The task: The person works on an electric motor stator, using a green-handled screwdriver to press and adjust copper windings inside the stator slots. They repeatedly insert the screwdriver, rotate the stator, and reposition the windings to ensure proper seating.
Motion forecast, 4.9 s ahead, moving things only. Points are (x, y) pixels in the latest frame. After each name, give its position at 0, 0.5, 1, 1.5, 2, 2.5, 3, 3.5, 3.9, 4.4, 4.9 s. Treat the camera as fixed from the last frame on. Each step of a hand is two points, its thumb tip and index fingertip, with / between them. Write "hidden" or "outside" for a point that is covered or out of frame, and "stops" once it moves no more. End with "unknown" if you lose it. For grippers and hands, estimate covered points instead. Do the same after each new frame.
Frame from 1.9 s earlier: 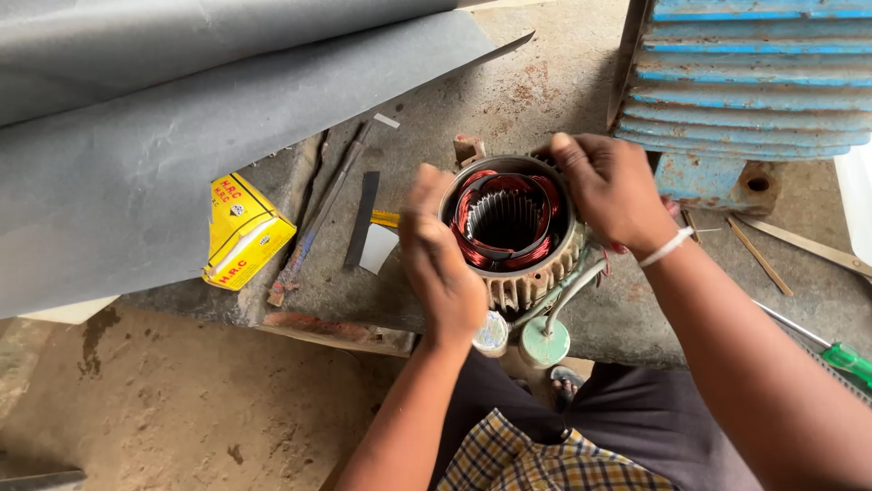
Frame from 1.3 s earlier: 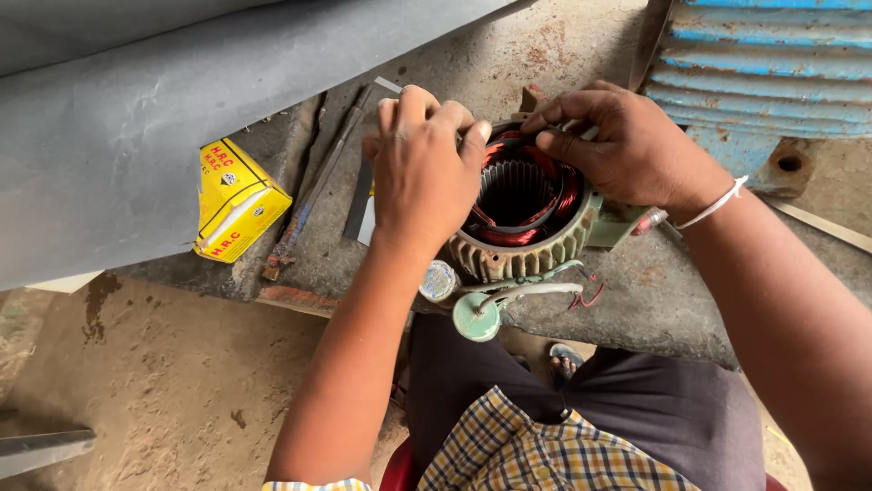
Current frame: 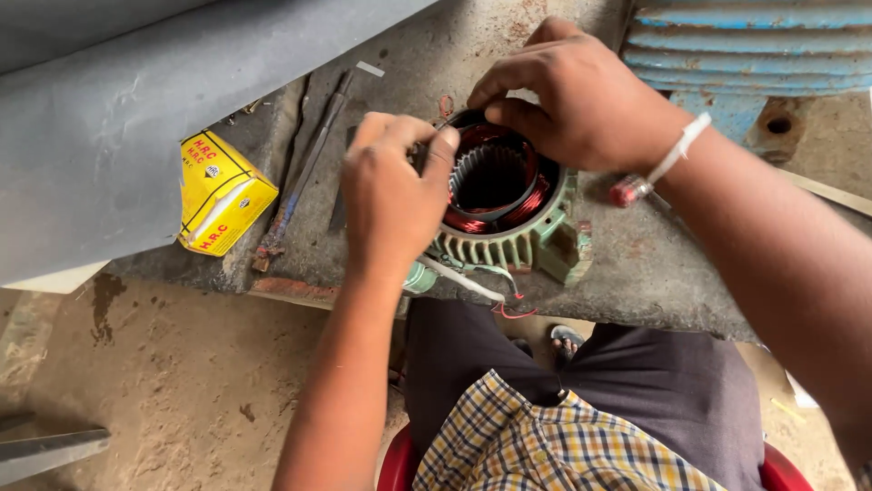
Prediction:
green motor stator with copper windings: (496, 188) (498, 195) (511, 198) (499, 198) (480, 215) (495, 200) (497, 194) (506, 195) (509, 197) (515, 195) (516, 195)
left hand: (448, 131)/(432, 141) (449, 144)/(430, 158) (454, 145)/(433, 161) (442, 143)/(419, 164) (380, 181)/(378, 123) (468, 121)/(457, 122) (468, 125)/(462, 128) (472, 122)/(467, 126) (474, 128)/(468, 132) (479, 127)/(476, 132) (477, 129)/(482, 131)
right hand: (493, 119)/(482, 104) (469, 128)/(465, 116) (475, 132)/(466, 129) (485, 129)/(466, 124) (518, 102)/(520, 53) (533, 126)/(516, 110) (488, 109)/(492, 101) (490, 121)/(491, 109) (491, 124)/(491, 114) (495, 128)/(492, 115) (489, 129)/(487, 123)

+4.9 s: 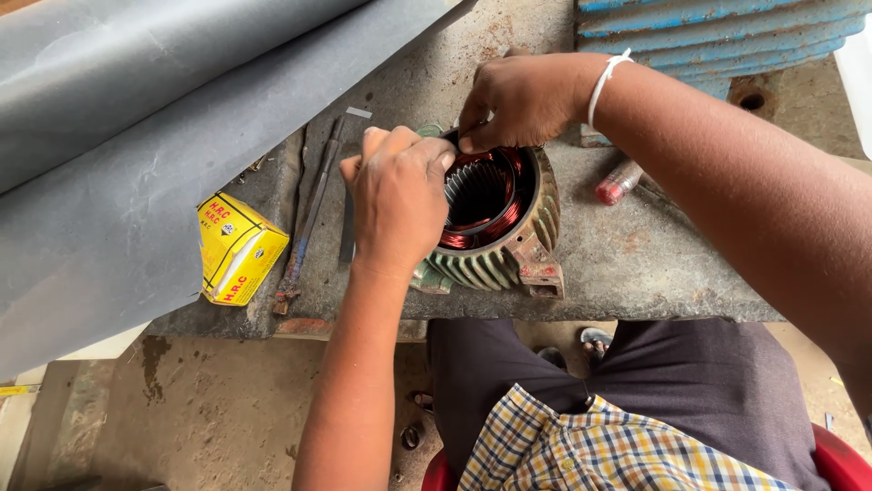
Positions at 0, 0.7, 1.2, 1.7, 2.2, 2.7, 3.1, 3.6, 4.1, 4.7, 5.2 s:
green motor stator with copper windings: (484, 205) (488, 204) (476, 215) (465, 218) (466, 217) (456, 222) (472, 204) (466, 211) (483, 206) (483, 206) (491, 211)
green-handled screwdriver: (844, 279) (844, 279) (844, 279) (844, 279) (844, 279) (844, 279) (844, 279) (844, 279) (844, 279) (844, 279) (868, 276)
left hand: (444, 151)/(450, 152) (444, 158)/(449, 148) (452, 165)/(448, 155) (452, 163)/(447, 148) (448, 161)/(447, 151) (419, 134)/(421, 126) (398, 155)/(426, 137) (417, 151)/(419, 143) (452, 145)/(440, 148) (445, 153)/(436, 155) (448, 165)/(439, 163)
right hand: (458, 150)/(459, 144) (470, 145)/(469, 137) (471, 150)/(471, 142) (424, 93)/(391, 36) (404, 68)/(383, 5) (519, 162)/(536, 82) (556, 157)/(581, 93) (518, 128)/(509, 113) (497, 137)/(503, 124) (777, 178)/(773, 159) outside

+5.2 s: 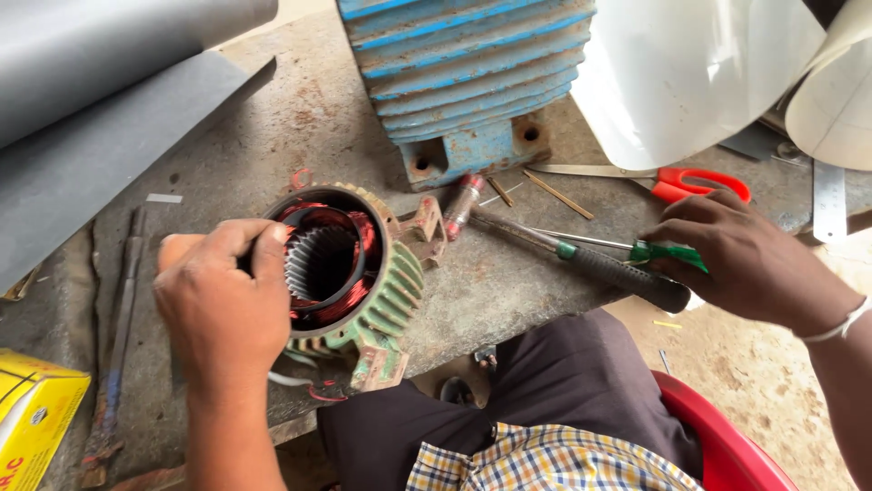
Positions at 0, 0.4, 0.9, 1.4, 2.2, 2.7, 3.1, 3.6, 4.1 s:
green motor stator with copper windings: (334, 273) (322, 285) (305, 285) (295, 285) (298, 271) (305, 265) (310, 267) (319, 261) (328, 253)
green-handled screwdriver: (635, 250) (640, 155) (568, 131) (163, 79) (177, 81) (172, 84) (186, 85) (205, 72) (219, 59)
left hand: (278, 233)/(268, 234) (282, 232)/(281, 234) (270, 236)/(270, 231) (258, 239)/(264, 235) (265, 238)/(261, 236) (270, 240)/(268, 237) (273, 241)/(268, 241) (276, 242)/(274, 239) (280, 238)/(282, 226)
right hand: (655, 267)/(649, 240) (605, 214)/(605, 197) (536, 177)/(538, 165) (185, 87)/(204, 82) (228, 177)/(225, 163) (224, 183)/(234, 176) (231, 185)/(235, 174) (243, 177)/(252, 161) (244, 157)/(256, 158)

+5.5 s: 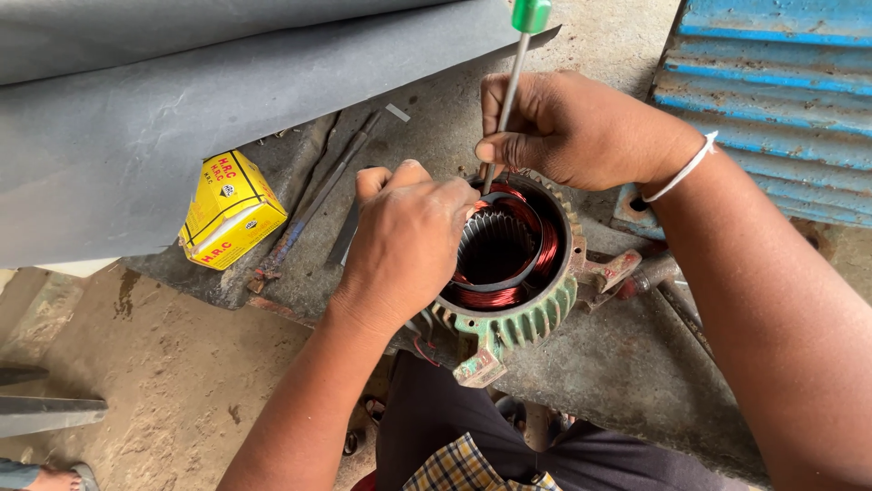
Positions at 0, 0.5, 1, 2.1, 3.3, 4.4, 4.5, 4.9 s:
green motor stator with copper windings: (501, 259) (493, 262) (501, 257) (479, 272) (473, 283) stops
green-handled screwdriver: (523, 44) (471, 111) (498, 146) (489, 94) (567, 69) (526, 85) (519, 90) (497, 76)
left hand: (467, 207)/(470, 204) (453, 207)/(468, 200) (471, 203)/(472, 208) (404, 250)/(399, 204) (440, 215)/(444, 208) (427, 239)/(429, 228) stops
right hand: (477, 156)/(496, 147) (507, 176)/(530, 170) (509, 203)/(529, 192) (511, 114)/(503, 103) (517, 124)/(523, 122) (450, 181)/(452, 185) (449, 192)/(454, 200) (440, 183)/(451, 192)

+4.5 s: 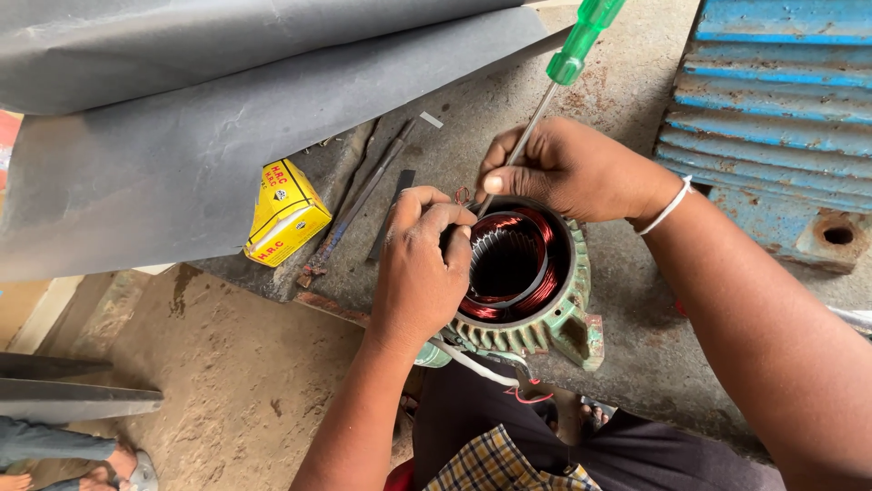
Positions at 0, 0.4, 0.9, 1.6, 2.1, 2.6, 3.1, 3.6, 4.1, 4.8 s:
green motor stator with copper windings: (512, 273) (514, 276) (514, 275) (511, 276) (502, 281) (500, 279) (486, 280) (506, 280) (513, 266) (518, 269)
green-handled screwdriver: (553, 87) (531, 75) (528, 71) (563, 49) (481, 198) (517, 181) (638, 206) (693, 31) (581, 38) (550, 54)
left hand: (464, 231)/(466, 220) (464, 232)/(466, 222) (462, 231)/(468, 222) (466, 235)/(474, 222) (476, 237)/(488, 204) (471, 234)/(490, 205) (420, 186)/(478, 176) (474, 216)/(478, 199) (472, 221)/(466, 216) (476, 223)/(474, 221)
right hand: (486, 187)/(490, 195) (476, 179)/(487, 188) (476, 177)/(482, 191) (498, 150)/(501, 164) (517, 220)/(524, 208) (525, 216)/(536, 197) (620, 248)/(623, 203) (627, 108)/(618, 113) (516, 127)/(523, 107) (500, 147)/(509, 130)

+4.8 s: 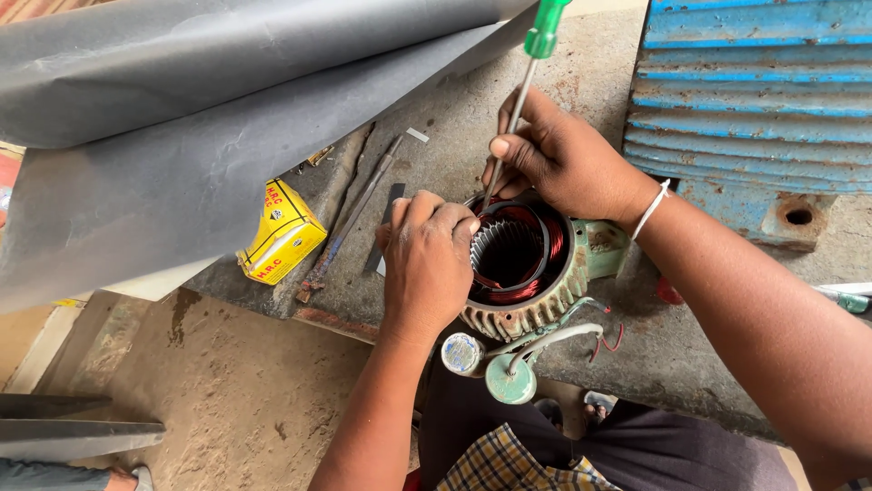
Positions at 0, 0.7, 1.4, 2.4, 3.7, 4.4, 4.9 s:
green-handled screwdriver: (533, 63) (493, 68) (503, 83) (478, 125) (527, 100) (559, 63) (544, 73)
left hand: (473, 221)/(471, 220) (475, 223)/(468, 221) (474, 225)/(462, 222) (471, 222)/(462, 222) (420, 222)/(424, 190) (470, 231)/(483, 208) (470, 231)/(480, 211)
right hand: (492, 148)/(499, 133) (472, 147)/(482, 142) (479, 161)/(489, 154) (514, 174)/(515, 169) (542, 141)/(539, 134) (514, 128)/(523, 127) (499, 166)/(502, 166)

